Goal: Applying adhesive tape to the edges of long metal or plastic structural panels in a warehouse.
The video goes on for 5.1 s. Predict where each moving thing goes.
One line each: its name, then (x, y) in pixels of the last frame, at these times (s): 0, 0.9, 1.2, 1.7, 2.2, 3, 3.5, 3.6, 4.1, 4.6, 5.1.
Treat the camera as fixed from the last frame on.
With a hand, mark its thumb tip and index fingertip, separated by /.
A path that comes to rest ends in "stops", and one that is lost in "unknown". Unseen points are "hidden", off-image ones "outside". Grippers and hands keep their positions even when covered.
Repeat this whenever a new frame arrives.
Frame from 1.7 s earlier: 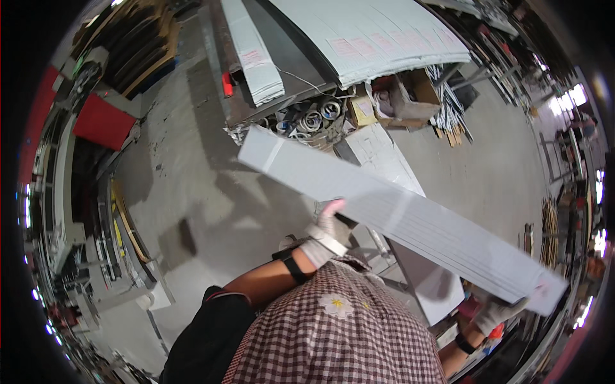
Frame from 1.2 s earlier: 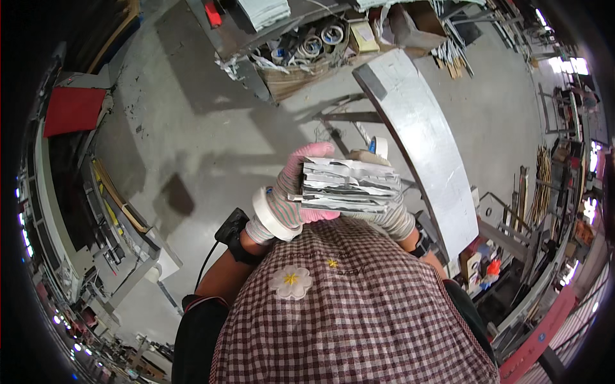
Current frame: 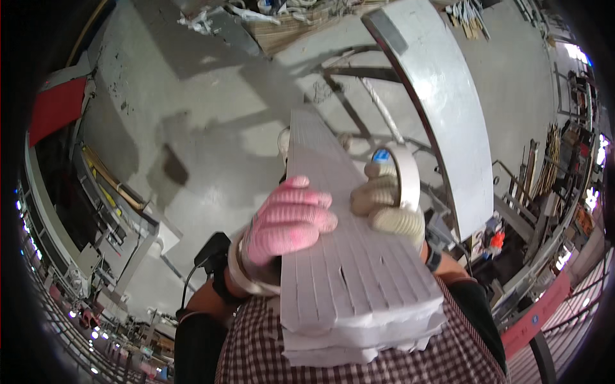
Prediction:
bundle of long grey panels: (341, 226) (391, 161) (414, 151) (419, 74) (393, 9) (393, 6) (392, 6) (392, 5) outside outside hidden
tape roll with blue cutter: (396, 175) (530, 227) (497, 244) (495, 223) (489, 193) (498, 182) (497, 183) (497, 182) (476, 122) (397, 12) (458, 42)
left hand: (325, 245)/(328, 208) (257, 142)/(300, 122) (300, 84)/(366, 74) outside outside outside outside outside outside (342, 43)/(383, 16) outside
right hand: (335, 204)/(341, 155) (532, 244)/(530, 226) (503, 252)/(501, 237) (500, 250)/(498, 233) (504, 217)/(499, 202) (511, 209)/(503, 197) (510, 209)/(502, 199) (510, 209)/(501, 199) (505, 195)/(495, 181) (401, 29)/(383, 26) (452, 99)/(447, 104)

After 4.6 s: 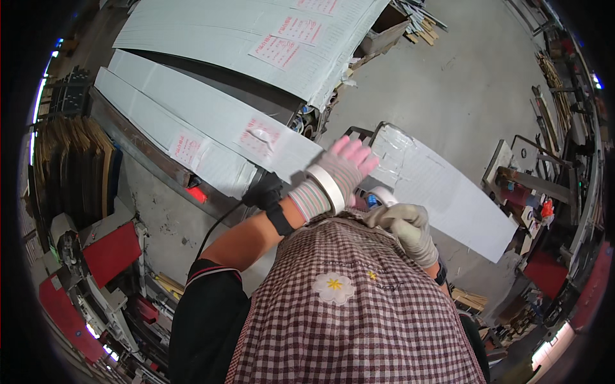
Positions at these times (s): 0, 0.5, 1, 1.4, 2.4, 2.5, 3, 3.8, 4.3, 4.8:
bundle of long grey panels: (231, 123) (221, 96) stops
bundle of long grey panels: (221, 50) (221, 50) (221, 50) (235, 53) (290, 71) (290, 71) (290, 71) (302, 80) (284, 70) (291, 75)
tape roll with blue cutter: (381, 199) (435, 141) (462, 110) (451, 106) (401, 96) (390, 100) (381, 85) (329, 156) (383, 93) (375, 88)
left hand: (355, 201)/(371, 159) (296, 128)/(299, 117) (316, 89)/(268, 69) (281, 78)/(265, 92) (404, 109)/(363, 92) (403, 105)/(377, 95) (342, 146)/(337, 146) (320, 141)/(325, 132) (375, 121)/(362, 100) (351, 113)/(312, 100)
right hand: (387, 222)/(376, 221) (454, 155)/(453, 158) (444, 114)/(442, 110) (335, 60)/(324, 72) (417, 111)/(380, 66) (404, 117)/(369, 76) (374, 89)/(372, 81) (358, 140)/(356, 95) (379, 104)/(366, 98) (377, 104)/(380, 107)

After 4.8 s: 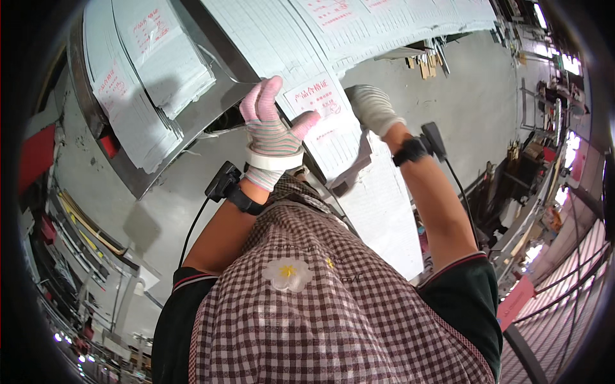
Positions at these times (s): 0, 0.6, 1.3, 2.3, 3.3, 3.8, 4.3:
bundle of long grey panels: (274, 43) (309, 112) (315, 107) (310, 95) (322, 115) (354, 172) (354, 172)
tape roll with blue cutter: (354, 96) (404, 162) (371, 109) (320, 145) (385, 127) (386, 107) (355, 85)
left hand: (313, 119)/(279, 85) (296, 127)/(285, 112) (278, 144)/(277, 145) (316, 148)/(316, 130) (318, 144)/(309, 132) (324, 138)/(281, 109) (284, 122)/(282, 116)
right hand: (345, 115)/(345, 116) (406, 168)/(392, 151) (354, 113)/(367, 114) (310, 140)/(328, 98) (380, 142)/(372, 137) (387, 121)/(368, 108) (341, 93)/(348, 85)

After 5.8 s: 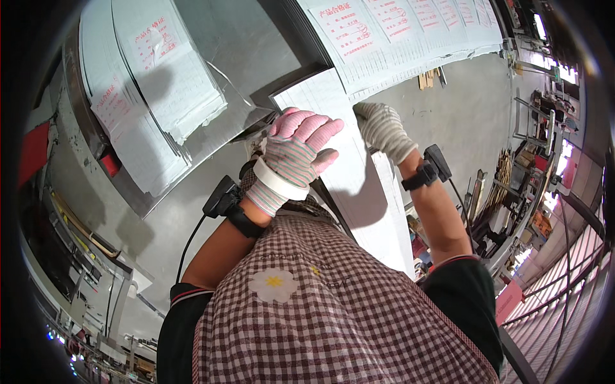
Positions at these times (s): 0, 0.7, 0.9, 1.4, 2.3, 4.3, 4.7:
bundle of long grey panels: (356, 192) (359, 207) (369, 222) (407, 297) (331, 328) (364, 252) (369, 252)
tape roll with blue cutter: (361, 113) (418, 252) (418, 301) (406, 301) (361, 297) hidden hidden
left hand: (330, 154)/(338, 126) (351, 254)/(380, 239) (373, 267)/(405, 256) (332, 296)/(332, 264) (326, 342)/(330, 330) (364, 262)/(368, 252) (368, 279)/(370, 263)
right hand: (352, 122)/(352, 115) (418, 253)/(421, 241) (423, 294)/(425, 296) (389, 311)/(397, 296) (342, 301)/(342, 278) (462, 293)/(467, 281) (460, 276)/(467, 263)

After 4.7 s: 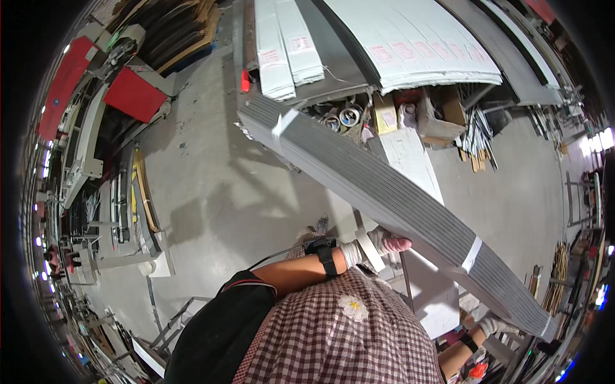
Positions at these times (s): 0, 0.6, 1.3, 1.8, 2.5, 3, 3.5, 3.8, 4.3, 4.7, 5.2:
bundle of long grey panels: (408, 211) (339, 83) (278, 33) stops
bundle of long grey panels: (363, 29) (363, 29) (363, 29) (363, 29) (364, 39) (381, 58) (389, 45) (389, 45) (383, 56) (384, 62) (379, 49)
tape roll with blue cutter: hidden hidden (458, 202) hidden hidden (427, 113) (429, 79) (430, 97) (430, 132) (357, 132) (417, 98)
left hand: (406, 240)/(409, 232) (319, 60)/(310, 76) (293, 56)/(280, 38) (409, 70)/(405, 58) (377, 71)/(350, 72) (395, 103)/(380, 96) (431, 94)/(421, 83) (376, 105)/(374, 110) (393, 137)/(389, 132) (367, 126)/(367, 123) (407, 108)/(407, 93)
right hand: (517, 309)/(523, 290) (460, 295)/(444, 270) (442, 192)/(441, 198) (450, 214)/(452, 227) (410, 80)/(398, 92) (415, 126)/(414, 123) (427, 105)/(425, 76) (418, 96)/(423, 98) (390, 116)/(408, 93) (389, 118)/(409, 96) (414, 99)/(410, 97)

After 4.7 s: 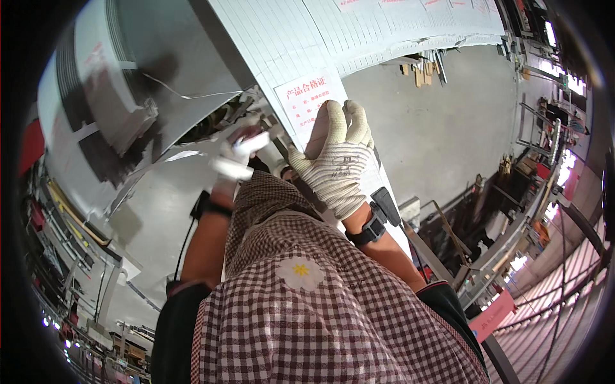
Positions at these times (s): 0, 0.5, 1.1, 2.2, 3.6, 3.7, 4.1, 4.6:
bundle of long grey panels: (279, 46) (263, 24) (267, 27) (309, 102) (313, 80) (315, 79) (316, 103) (346, 175)
tape roll with blue cutter: (250, 146) (352, 147) hidden (320, 158) (351, 133) (389, 116) hidden hidden
left hand: (264, 130)/(263, 119) (330, 148)/(332, 116) (326, 139)/(316, 101) (281, 155)/(276, 157) (329, 136)/(338, 104) (332, 137)/(341, 101) (291, 98)/(270, 74) (307, 105)/(293, 92)
right hand: (297, 151)/(337, 103) (347, 157)/(338, 133) (332, 93)/(329, 84) (329, 150)/(314, 141) (349, 140)/(344, 120) (369, 119)/(367, 108) (333, 90)/(330, 86) (365, 115)/(355, 105)

